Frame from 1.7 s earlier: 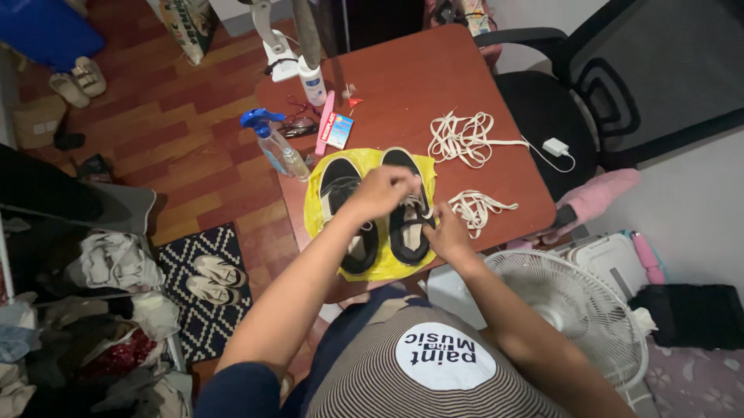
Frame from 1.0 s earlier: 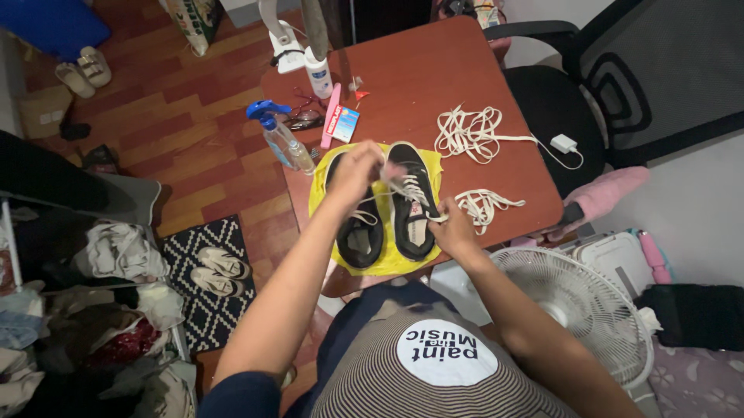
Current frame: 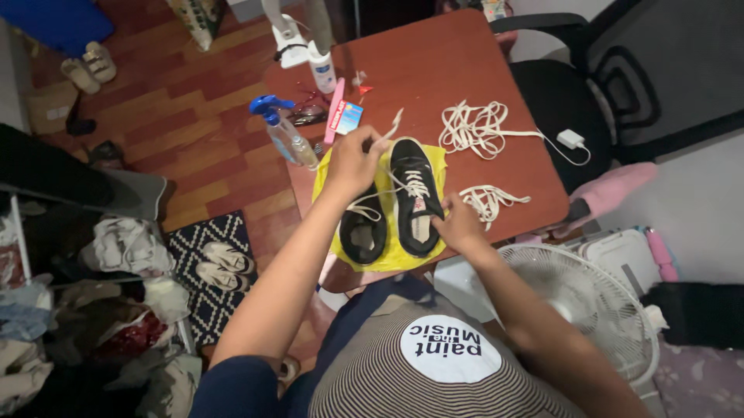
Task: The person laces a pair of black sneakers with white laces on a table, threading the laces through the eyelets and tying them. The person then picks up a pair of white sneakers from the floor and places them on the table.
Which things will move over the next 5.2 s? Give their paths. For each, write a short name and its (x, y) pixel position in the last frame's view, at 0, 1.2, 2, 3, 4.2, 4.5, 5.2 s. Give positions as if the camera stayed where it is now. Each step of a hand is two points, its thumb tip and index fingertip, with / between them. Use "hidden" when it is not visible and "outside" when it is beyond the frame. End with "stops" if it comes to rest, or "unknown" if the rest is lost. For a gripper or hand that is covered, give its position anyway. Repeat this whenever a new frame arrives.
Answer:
white shoelace: (402, 181) (408, 189) (414, 179) (413, 188) stops
left hand: (383, 142)/(378, 146) (403, 212)/(402, 205) (401, 203)/(398, 194) (408, 193)/(403, 196) (418, 195)/(408, 201) (422, 185)/(407, 189) (407, 175)/(409, 191)
right hand: (431, 218)/(445, 208) (417, 191)/(423, 191) (461, 160)/(456, 169) (421, 215)/(432, 193) (428, 216)/(431, 195) stops

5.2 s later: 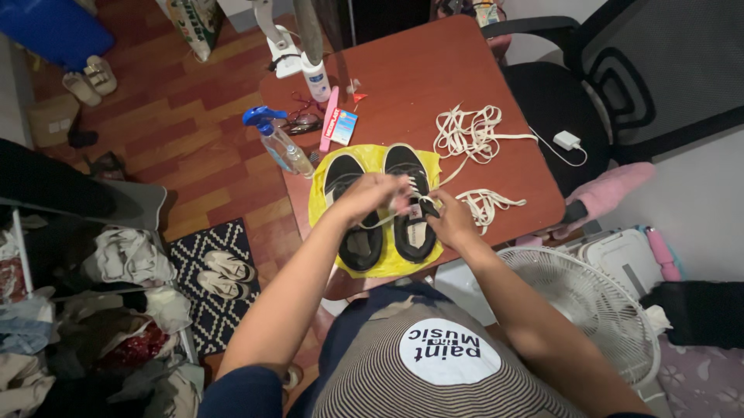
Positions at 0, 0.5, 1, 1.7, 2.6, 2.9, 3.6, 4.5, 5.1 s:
left hand: (404, 180)/(407, 196) (391, 169)/(398, 178) (376, 198)/(376, 191) (373, 171)/(373, 172) (418, 198)/(422, 197) (418, 199)/(418, 197) (420, 189)/(413, 192) (417, 174)/(417, 182) (427, 188)/(412, 196)
right hand: (428, 220)/(430, 198) (428, 219)/(430, 199) (429, 219)/(430, 200) (430, 220)/(430, 201) (430, 221)/(433, 200) (429, 221)/(440, 198) (429, 218)/(446, 198) (427, 217)/(444, 198) (427, 218)/(440, 208)

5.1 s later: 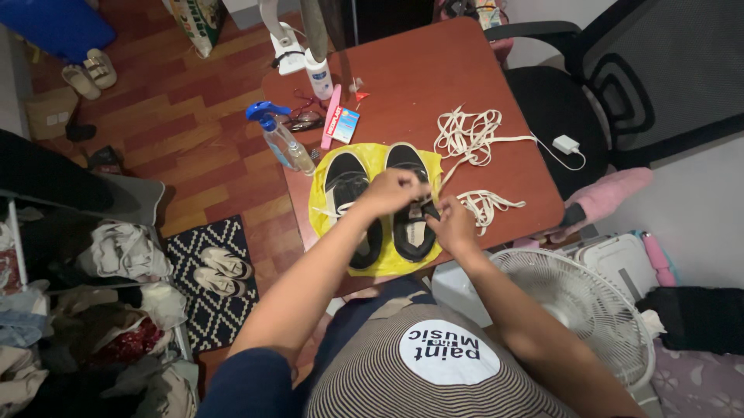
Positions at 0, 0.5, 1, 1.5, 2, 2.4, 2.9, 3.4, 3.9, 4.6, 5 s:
white shoelace: (421, 194) (408, 190) (409, 191) (410, 189) (409, 190) (408, 191) (405, 190) (410, 191) (425, 202) (386, 196) (398, 199)
left hand: (427, 189)/(413, 196) (401, 183)/(401, 191) (399, 192)/(398, 199) (398, 179)/(401, 185) (382, 161)/(387, 171) (380, 177)/(379, 191) (352, 167)/(356, 179) (391, 199)/(396, 185) (421, 186)/(419, 187) (363, 194)/(364, 193) (388, 214)/(384, 208)
right hand: (427, 219)/(439, 209) (427, 220)/(439, 211) (425, 219)/(440, 210) (425, 218)/(438, 210) (426, 219)/(438, 210) (433, 195)/(441, 196) (481, 134)/(473, 134) (443, 193)/(450, 193) (429, 220)/(441, 222) (423, 216)/(434, 210) (411, 209)/(414, 203)

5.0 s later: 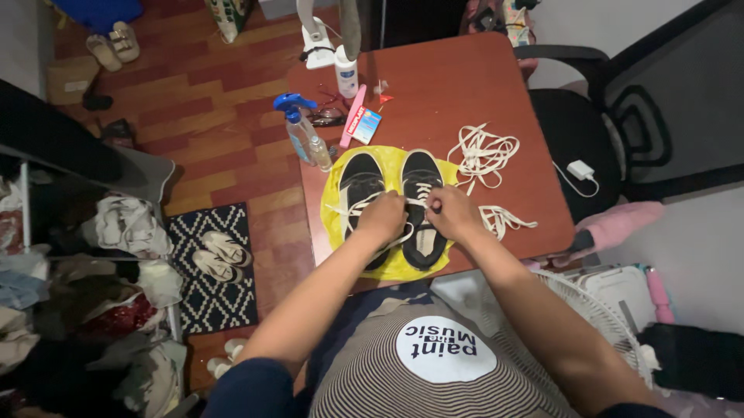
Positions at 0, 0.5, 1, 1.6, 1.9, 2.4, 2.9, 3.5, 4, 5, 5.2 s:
left hand: (405, 215)/(401, 209) (409, 212)/(406, 209) (425, 223)/(421, 224) (416, 219)/(414, 205) (409, 217)/(408, 203) (414, 217)/(409, 202) (424, 191)/(416, 192) (414, 194)/(409, 192) (420, 192)/(415, 195) (418, 194)/(413, 195) (429, 190)/(421, 198)
right hand: (429, 213)/(433, 207) (432, 208)/(429, 207) (427, 205)/(430, 198) (428, 204)/(433, 199) (429, 199)/(432, 195) (428, 194)/(432, 193) (431, 199)/(436, 194) (427, 216)/(441, 206) stops

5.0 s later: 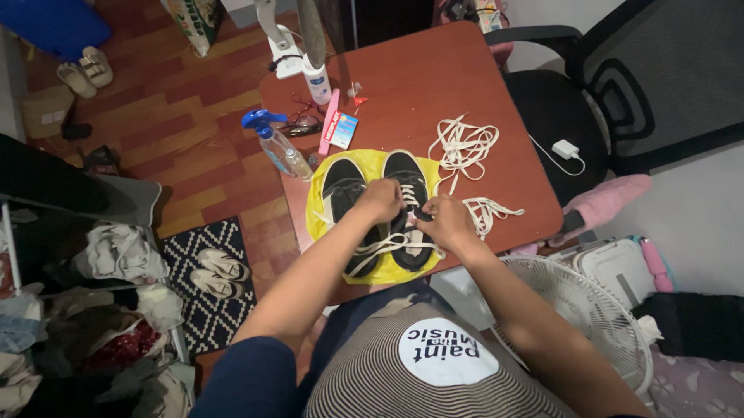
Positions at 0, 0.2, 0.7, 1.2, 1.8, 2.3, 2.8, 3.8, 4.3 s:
white shoelace: (408, 196) (411, 198) (411, 200) (406, 196) (400, 201) (394, 196) (391, 208) (396, 200) (409, 200)
left hand: (403, 200)/(399, 201) (414, 195)/(407, 203) (416, 190)/(404, 203) (403, 187)/(396, 196) (381, 180)/(394, 180) (367, 173)/(378, 166) (354, 201)/(351, 184) (337, 168)/(334, 169) (407, 221)/(398, 207)
right hand: (413, 223)/(427, 212) (414, 223)/(428, 212) (414, 223)/(429, 214) (413, 224)/(429, 214) (414, 224)/(429, 214) (413, 224)/(430, 213) (415, 222)/(431, 211) (414, 223)/(429, 213) (420, 203)/(423, 202)

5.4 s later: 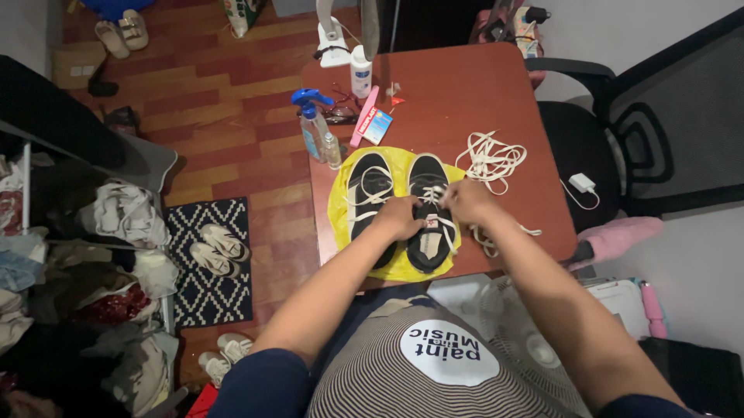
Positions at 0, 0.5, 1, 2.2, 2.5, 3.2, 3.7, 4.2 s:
left hand: (425, 225)/(419, 205) (426, 227)/(418, 206) (427, 226)/(417, 205) (427, 221)/(418, 207) (428, 221)/(418, 204) (428, 214)/(420, 204) (432, 201)/(429, 200) (426, 194)/(421, 193)
right hand: (443, 196)/(444, 198) (447, 195)/(444, 198) (438, 204)/(452, 201) (446, 192)/(452, 194) (445, 202)/(445, 202) (461, 199)/(468, 191) (435, 223)/(449, 212) (434, 223)/(447, 214)

